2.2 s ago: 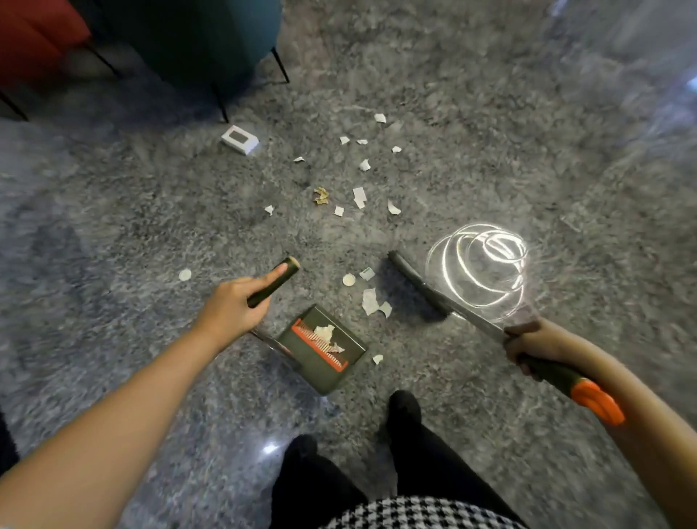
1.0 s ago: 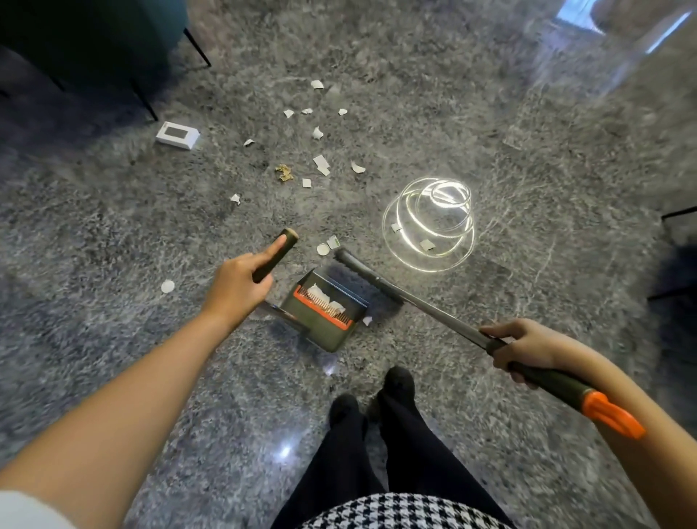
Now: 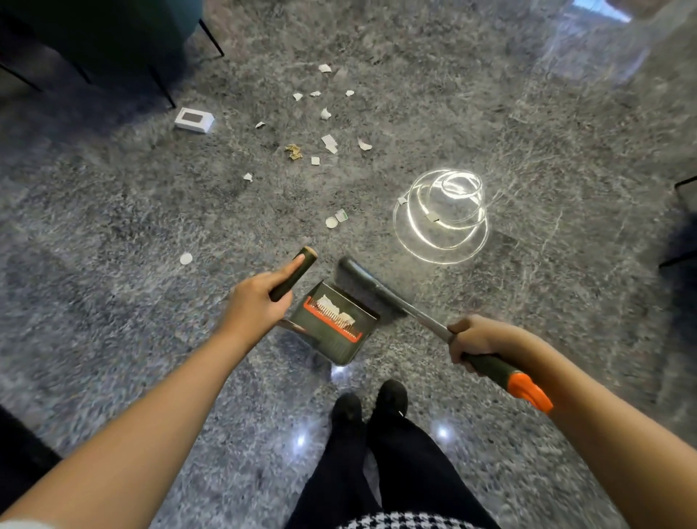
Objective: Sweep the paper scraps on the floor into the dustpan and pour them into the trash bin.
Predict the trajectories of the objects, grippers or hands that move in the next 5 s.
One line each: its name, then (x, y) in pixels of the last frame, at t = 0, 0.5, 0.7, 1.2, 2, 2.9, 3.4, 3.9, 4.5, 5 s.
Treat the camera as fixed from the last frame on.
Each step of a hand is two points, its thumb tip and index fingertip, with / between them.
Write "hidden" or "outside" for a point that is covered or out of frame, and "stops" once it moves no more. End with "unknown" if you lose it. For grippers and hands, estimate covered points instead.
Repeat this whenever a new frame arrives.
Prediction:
broom with orange-tipped handle: (433, 326) (450, 341) (471, 307) (495, 194) (395, 143) (377, 166) (391, 157) (341, 160) (183, 147) (115, 147)
green long-handled dustpan: (332, 324) (317, 335) (323, 313) (343, 222) (306, 173) (286, 179) (287, 182) (260, 193) (101, 236) (29, 213)
left hand: (287, 290)/(289, 246) (275, 279)/(278, 235) (275, 259)/(275, 214) (285, 194)/(283, 156) (254, 157)/(242, 116) (254, 146)/(248, 110) (253, 149)/(249, 115) (199, 183)/(183, 145) (39, 245)/outside outside
right hand: (456, 360)/(449, 356) (488, 381)/(466, 355) (495, 343)/(484, 329) (510, 217)/(513, 214) (414, 160)/(414, 152) (403, 173)/(388, 176) (415, 165)/(397, 160) (363, 170)/(351, 168) (210, 148)/(202, 145) (129, 151)/(132, 154)

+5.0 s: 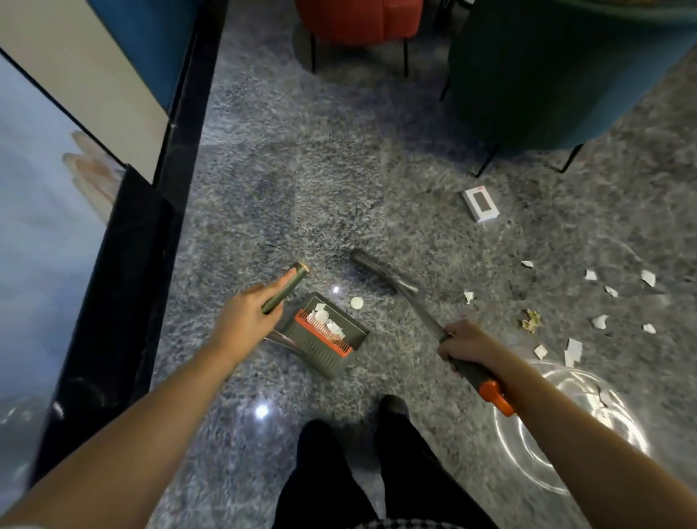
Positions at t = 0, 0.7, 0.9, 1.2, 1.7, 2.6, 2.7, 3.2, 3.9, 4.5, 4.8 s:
broom with orange-tipped handle: (436, 329) (363, 379) (362, 408) (365, 423) (398, 425) (391, 432) (402, 435) (407, 414) (425, 424) (586, 372) (609, 354)
green long-handled dustpan: (321, 336) (276, 338) (272, 344) (275, 345) (276, 341) (279, 338) (279, 339) (276, 330) (286, 320) (443, 249) (494, 215)
left hand: (280, 305)/(278, 262) (278, 281)/(290, 243) (278, 285)/(291, 248) (281, 286)/(293, 248) (279, 286)/(292, 248) (282, 283)/(293, 246) (283, 284)/(294, 247) (263, 279)/(280, 243) (283, 250)/(302, 215) (445, 191)/(477, 159) (496, 171)/(534, 145)
right hand: (443, 353)/(441, 350) (371, 425)/(368, 409) (375, 455)/(366, 429) (379, 476)/(375, 432) (405, 484)/(408, 457) (402, 483)/(398, 435) (412, 492)/(408, 429) (414, 466)/(419, 422) (434, 482)/(440, 422) (575, 415)/(578, 400) (592, 387)/(590, 383)

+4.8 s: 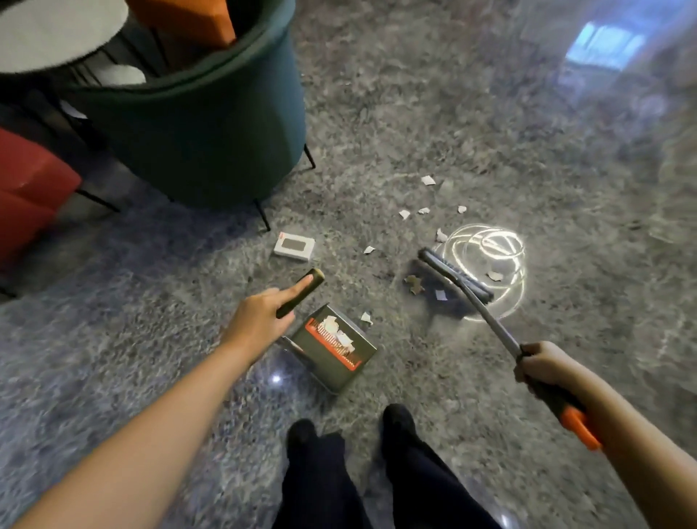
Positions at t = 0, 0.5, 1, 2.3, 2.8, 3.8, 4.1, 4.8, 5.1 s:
broom with orange-tipped handle: (503, 335) (393, 373) (355, 415) (570, 259) (513, 270) (529, 186) (545, 138) (510, 132) (508, 142)
green long-handled dustpan: (330, 348) (289, 301) (273, 310) (464, 200) (464, 192) (416, 165) (428, 132) (449, 107) (445, 112)
crumpled yellow scrap: (414, 285) hidden hidden (466, 189) hidden hidden hidden hidden hidden
curved white paper scrap: (494, 276) (494, 276) (494, 276) (526, 208) hidden hidden hidden hidden hidden
white paper scrap: (428, 180) (428, 180) (428, 180) (428, 180) (428, 180) (428, 180) (428, 180) (450, 96) hidden
left hand: (288, 310)/(290, 264) (278, 252)/(291, 212) (278, 255)/(299, 222) (447, 164)/(474, 128) (458, 153)/(488, 120) (397, 122)/(412, 90) (405, 106)/(414, 71) (422, 87)/(429, 52) (421, 88)/(428, 52)
right hand: (527, 379)/(520, 371) (396, 422)/(392, 407) (356, 471)/(365, 413) (568, 285)/(560, 279) (518, 292)/(505, 279) (538, 210)/(527, 204) (552, 157)/(549, 153) (522, 143)/(514, 147) (524, 148)/(507, 152)

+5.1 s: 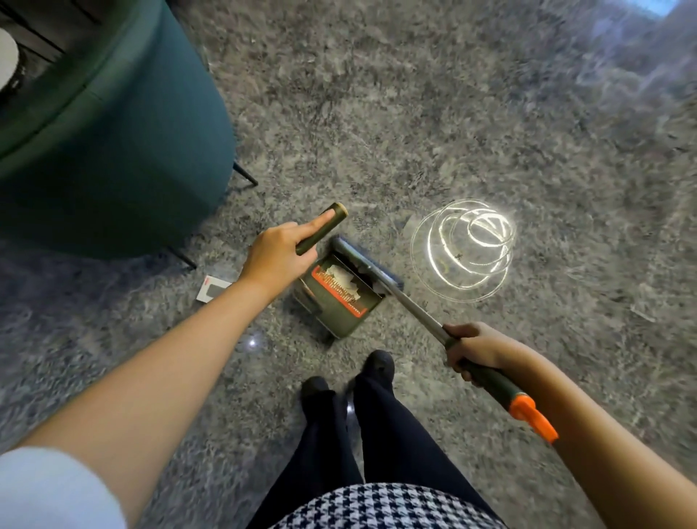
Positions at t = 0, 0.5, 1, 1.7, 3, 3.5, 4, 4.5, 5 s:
broom with orange-tipped handle: (436, 330) (461, 344) (435, 300) (461, 318) (244, 499) outside (194, 406) (143, 374) (132, 410)
green long-handled dustpan: (339, 296) (332, 302) (324, 303) (319, 316) outside outside (21, 512) outside (2, 443)
small white box: (213, 290) (213, 290) (213, 290) (213, 290) (213, 290) (213, 290) (213, 290) (212, 304) (204, 338)
left hand: (311, 243)/(319, 195) (303, 253)/(311, 205) (289, 258)/(289, 212) (265, 263)/(263, 214) (2, 484)/outside outside outside outside outside
right hand: (450, 361)/(435, 338) (492, 383)/(465, 341) (454, 333)/(440, 310) (501, 354)/(471, 314) outside outside (229, 439)/(213, 435) (168, 395)/(159, 394) (159, 438)/(150, 431)

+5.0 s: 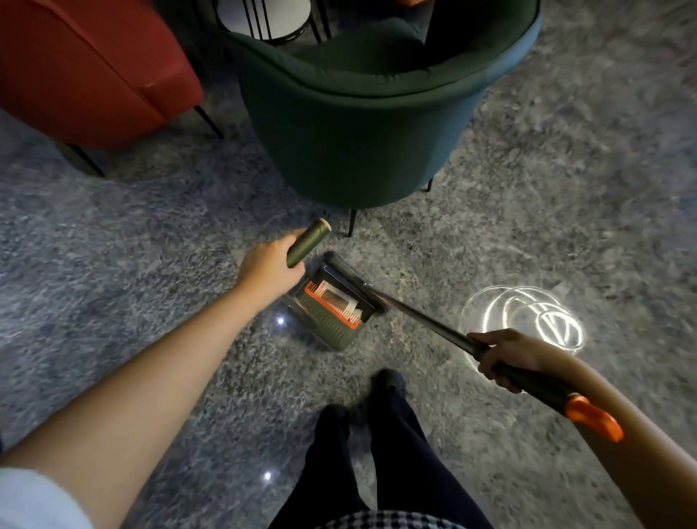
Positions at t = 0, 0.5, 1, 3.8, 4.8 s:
broom with orange-tipped handle: (452, 336) (480, 348) (644, 424) outside outside
green long-handled dustpan: (331, 309) (347, 317) (486, 311) outside outside
small white box: (338, 299) (347, 287) (434, 257) outside outside
left hand: (299, 262)/(301, 233) (334, 266)/(328, 261) (503, 237)/(523, 188) outside outside
right hand: (480, 370)/(468, 361) (486, 369)/(497, 373) (645, 453)/(675, 478) outside outside

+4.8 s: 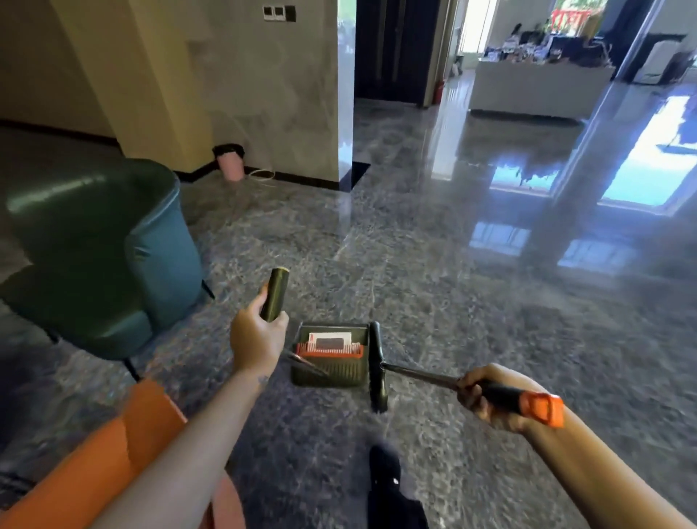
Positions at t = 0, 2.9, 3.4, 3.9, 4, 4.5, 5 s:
broom with orange-tipped handle: (446, 382) (207, 87) (198, 89) (197, 91) (197, 90) (198, 92) (191, 85)
green long-handled dustpan: (330, 356) (184, 76) (179, 76) stops
small white box: (330, 344) (197, 92) stops
left hand: (282, 311)/(267, 287) (185, 84)/(192, 82) (177, 85)/(184, 81) (175, 84)/(180, 76) (175, 84)/(181, 76) (176, 77)/(181, 70) (174, 72)/(179, 66)
right hand: (460, 392)/(462, 389) (208, 89)/(206, 87) (195, 88)/(199, 91) (194, 90)/(199, 93) (194, 89)/(198, 92) (194, 91)/(200, 95) (192, 87)/(190, 86)

